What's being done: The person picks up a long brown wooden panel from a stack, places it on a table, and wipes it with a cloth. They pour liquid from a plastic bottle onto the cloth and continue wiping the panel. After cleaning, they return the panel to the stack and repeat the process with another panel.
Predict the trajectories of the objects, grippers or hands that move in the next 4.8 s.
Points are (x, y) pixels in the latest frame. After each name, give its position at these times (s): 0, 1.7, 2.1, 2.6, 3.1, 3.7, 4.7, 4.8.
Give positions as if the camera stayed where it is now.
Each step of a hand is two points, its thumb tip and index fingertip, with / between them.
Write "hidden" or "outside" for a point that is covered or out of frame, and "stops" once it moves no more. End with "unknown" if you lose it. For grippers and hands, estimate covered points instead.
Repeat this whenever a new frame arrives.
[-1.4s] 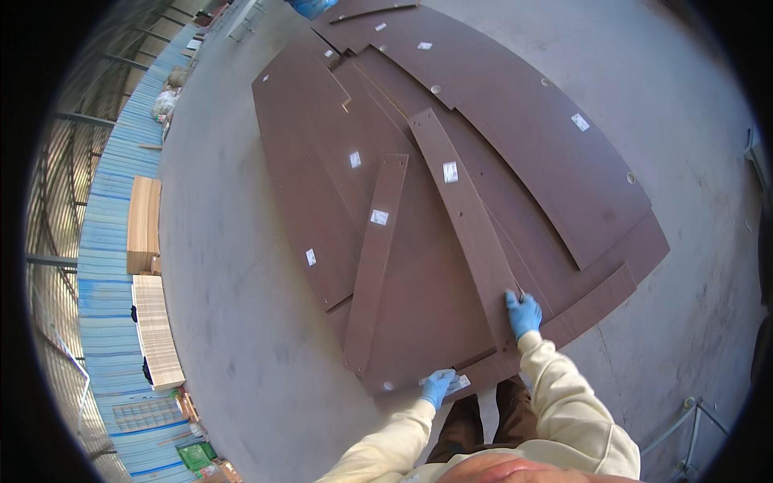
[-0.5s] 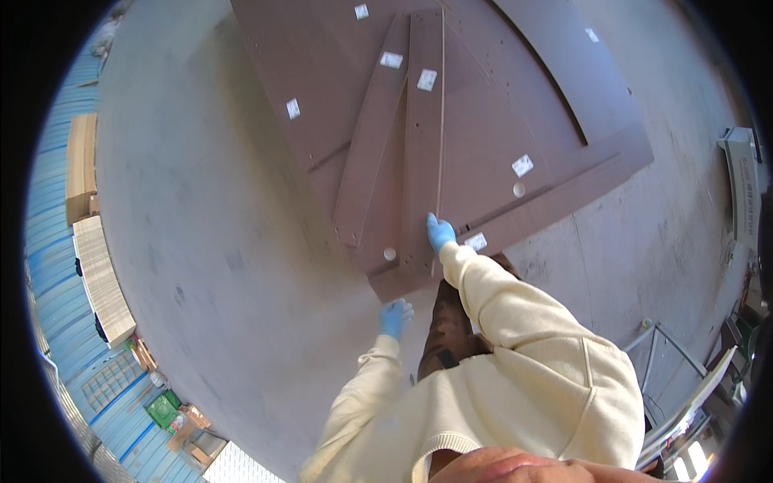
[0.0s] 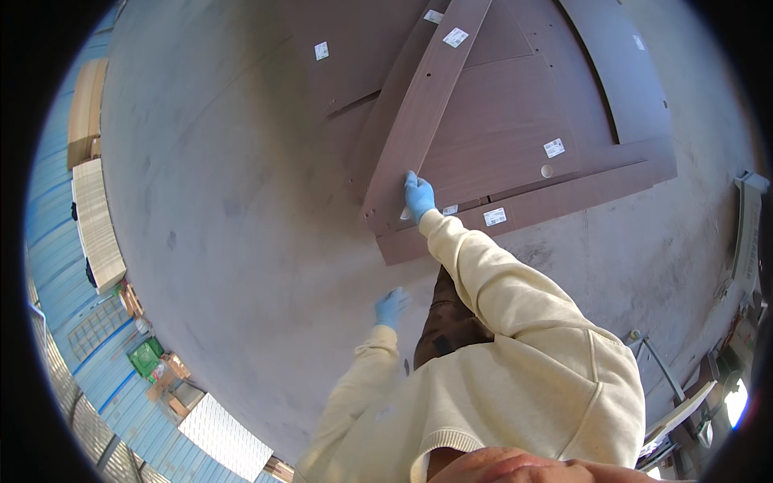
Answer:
short brown wooden panel with label: (419, 109) (472, 8) (472, 8) (472, 8) hidden hidden hidden hidden
left hand: (401, 289)/(401, 288) (192, 183)/(198, 185) (154, 89)/(155, 91) unknown
right hand: (408, 171)/(403, 185) (227, 42)/(236, 40) (232, 14)/(242, 15) outside unknown

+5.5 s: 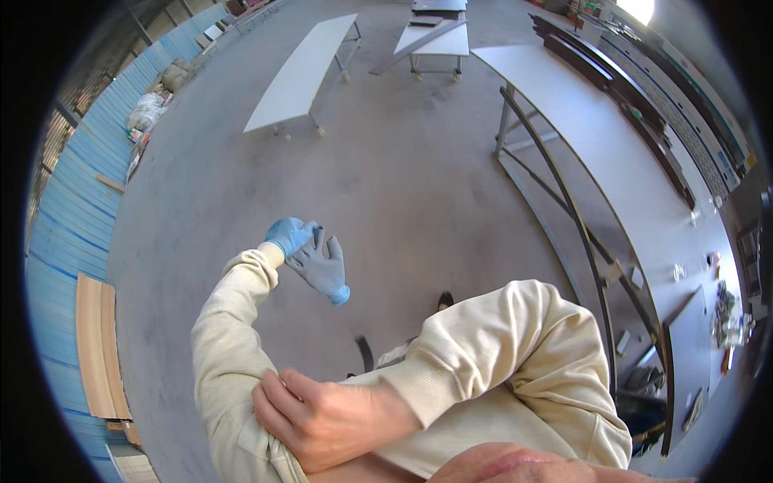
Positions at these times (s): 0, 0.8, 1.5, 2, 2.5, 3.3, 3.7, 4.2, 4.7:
left hand: (315, 225)/(304, 237) (344, 145)/(338, 158) (394, 37)/(400, 40) (406, 31)/(407, 36) (412, 29)/(413, 33) (417, 37)/(414, 39) (426, 35)/(422, 36) stops
right hand: (296, 425)/(279, 392) (312, 28)/(301, 22) (433, 31)/(429, 37) (422, 22)/(420, 25) (416, 27)/(416, 33) (422, 43)/(422, 40) (420, 51)/(421, 54) (429, 54)/(424, 58) (426, 44)/(425, 54)

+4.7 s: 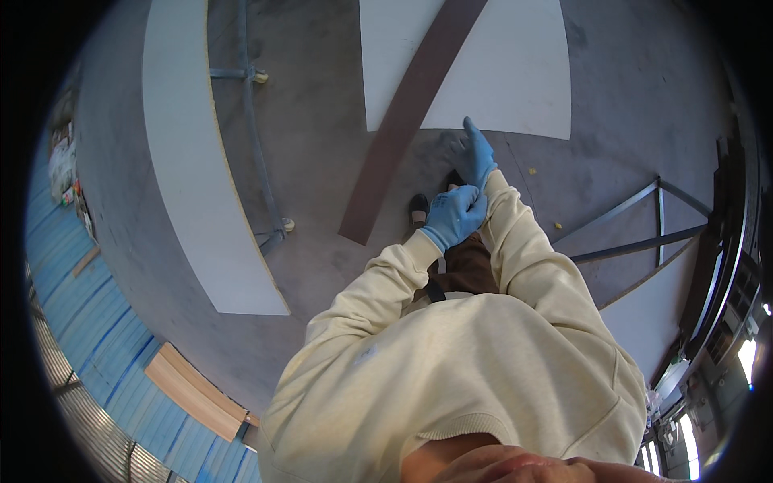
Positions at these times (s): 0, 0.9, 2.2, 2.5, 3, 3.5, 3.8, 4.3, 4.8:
long brown wooden panel: (407, 111) (444, 120) (513, 324) (507, 379) (534, 407) (544, 422) (549, 431) (579, 420) (602, 402)
left hand: (484, 198)/(475, 204) (407, 209)/(395, 207) (502, 326)/(506, 322) (498, 379)/(503, 374) (519, 412)/(522, 407) (530, 429)/(531, 426) (541, 434)/(542, 431) (574, 414)/(577, 412) (597, 400)/(599, 397)
right hand: (466, 118)/(458, 127) (408, 226)/(416, 230) (467, 390)/(470, 391) (468, 411)/(464, 408) (474, 427)/(467, 426) (489, 437)/(484, 436) (515, 445)/(510, 444) (566, 438)/(561, 439) (594, 421)/(588, 421)

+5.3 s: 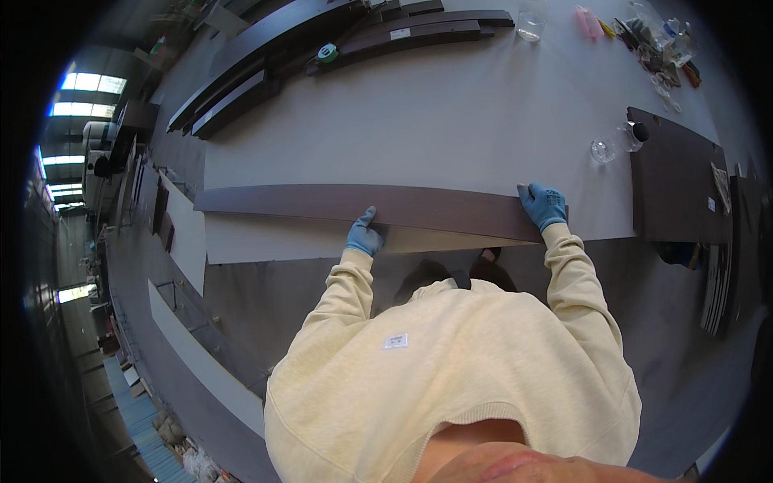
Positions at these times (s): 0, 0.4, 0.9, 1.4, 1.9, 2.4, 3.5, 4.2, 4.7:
long brown wooden panel: (368, 203) (407, 215) (436, 216) (421, 224) stops
beige cloth: (721, 185) (721, 185) (721, 185) (721, 185) (716, 188) (647, 207) (530, 204) (505, 209) (560, 211)
left hand: (375, 208)/(375, 206) (404, 227)/(406, 244) (458, 234)/(465, 188) (443, 244)/(445, 189) (445, 246)/(445, 193) (460, 242)/(464, 189) (392, 213)/(367, 190) (391, 207)/(369, 189) (405, 193)/(378, 175)
right hand: (521, 185)/(533, 197) (539, 183)/(548, 193) (604, 212)/(606, 213) (701, 203)/(711, 200) (707, 183)/(712, 181) (651, 207)/(647, 210) (522, 222)/(539, 187) (501, 212)/(522, 190) (582, 206)/(600, 200)

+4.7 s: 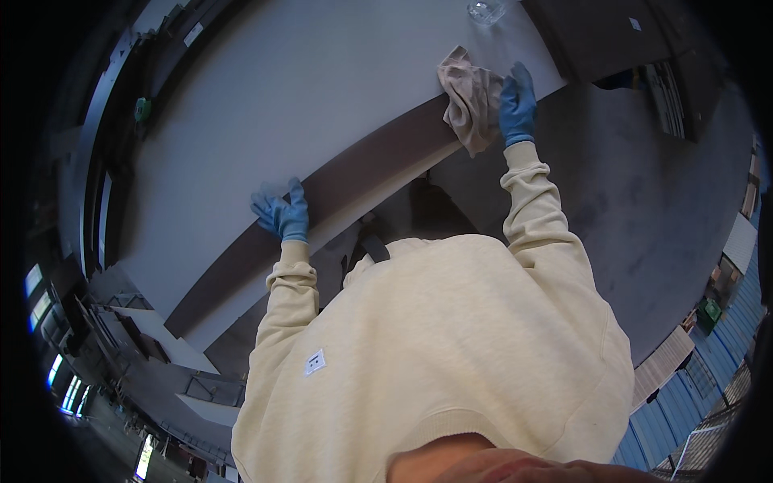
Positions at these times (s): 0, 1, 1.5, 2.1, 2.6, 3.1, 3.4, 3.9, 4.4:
beige cloth: (472, 99) (542, 75) (422, 42) (426, 107) (408, 76) (384, 21) (369, 79) (326, 90) (325, 66)
left hand: (300, 178)/(265, 178) (486, 82)/(500, 43) (371, 42)/(369, 53) (360, 77)/(386, 67) (386, 51)/(383, 58) (305, 54)/(302, 31) (351, 146)/(343, 120) (303, 174)/(284, 158) (314, 148)/(299, 130)
right hand: (493, 80)/(511, 65) (544, 48)/(531, 29) (475, 24)/(477, 12) (447, 58)/(428, 50) (388, 135)/(407, 95) (465, 34)/(458, 20) (454, 90)/(442, 79) (322, 139)/(297, 122) (340, 77)/(336, 66)

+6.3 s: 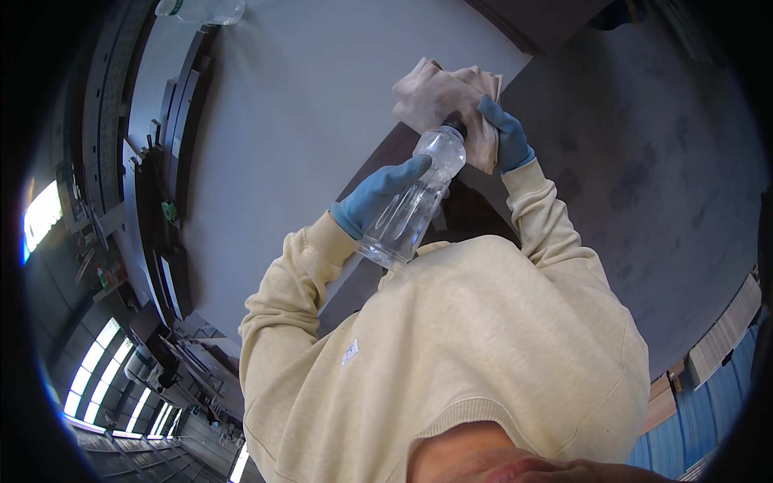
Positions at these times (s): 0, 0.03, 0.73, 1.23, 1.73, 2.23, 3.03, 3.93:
beige cloth: (449, 104) (449, 104) (416, 123) (350, 178) (431, 85) (436, 93) (374, 170) (421, 104)
clear plastic bottle with black cap: (414, 196) (414, 196) (376, 217) (233, 160) (243, 167) stops
left hand: (420, 158)/(440, 177) (420, 159)/(441, 178) (393, 205)/(393, 197) (247, 147)/(227, 146) (326, 230)/(295, 216) stops
right hand: (485, 99)/(455, 100) (484, 99)/(455, 101) (456, 114)/(424, 117) (359, 214)/(338, 195) (425, 112)/(424, 81) (433, 120)/(433, 88) (380, 203)/(360, 181) (416, 137)/(407, 105)

